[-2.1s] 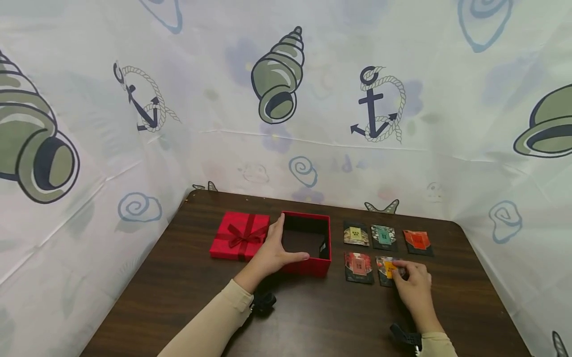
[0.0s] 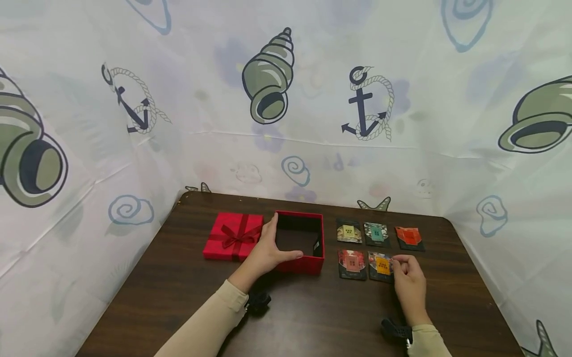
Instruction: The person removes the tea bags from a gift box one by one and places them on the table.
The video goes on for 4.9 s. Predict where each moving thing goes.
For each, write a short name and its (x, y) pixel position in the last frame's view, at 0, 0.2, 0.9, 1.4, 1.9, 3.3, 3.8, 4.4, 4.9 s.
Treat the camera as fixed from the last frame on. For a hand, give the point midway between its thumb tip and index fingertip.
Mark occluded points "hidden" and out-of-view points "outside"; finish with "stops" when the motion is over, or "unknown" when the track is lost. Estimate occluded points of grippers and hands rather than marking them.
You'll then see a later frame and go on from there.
right hand: (386, 259) (391, 257) (329, 248) (304, 219) (278, 219) (275, 242) (274, 248) (275, 254) (279, 254)

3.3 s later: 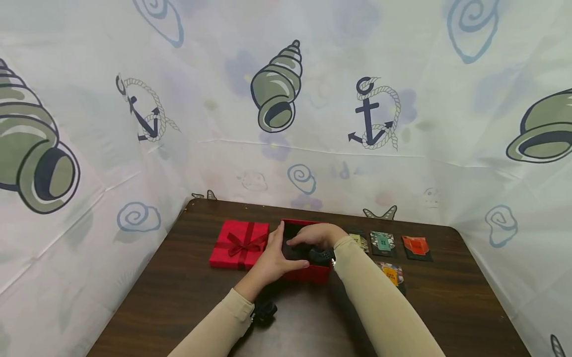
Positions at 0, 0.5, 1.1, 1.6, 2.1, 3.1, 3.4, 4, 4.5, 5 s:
green tea bag with black back: hidden hidden hidden hidden hidden (326, 240) (327, 239) (344, 238) (378, 254) (426, 275)
right hand: (282, 249) (280, 256) (282, 261) (285, 262) (304, 263) (317, 236) (319, 235) (338, 238) (377, 256) (422, 278)

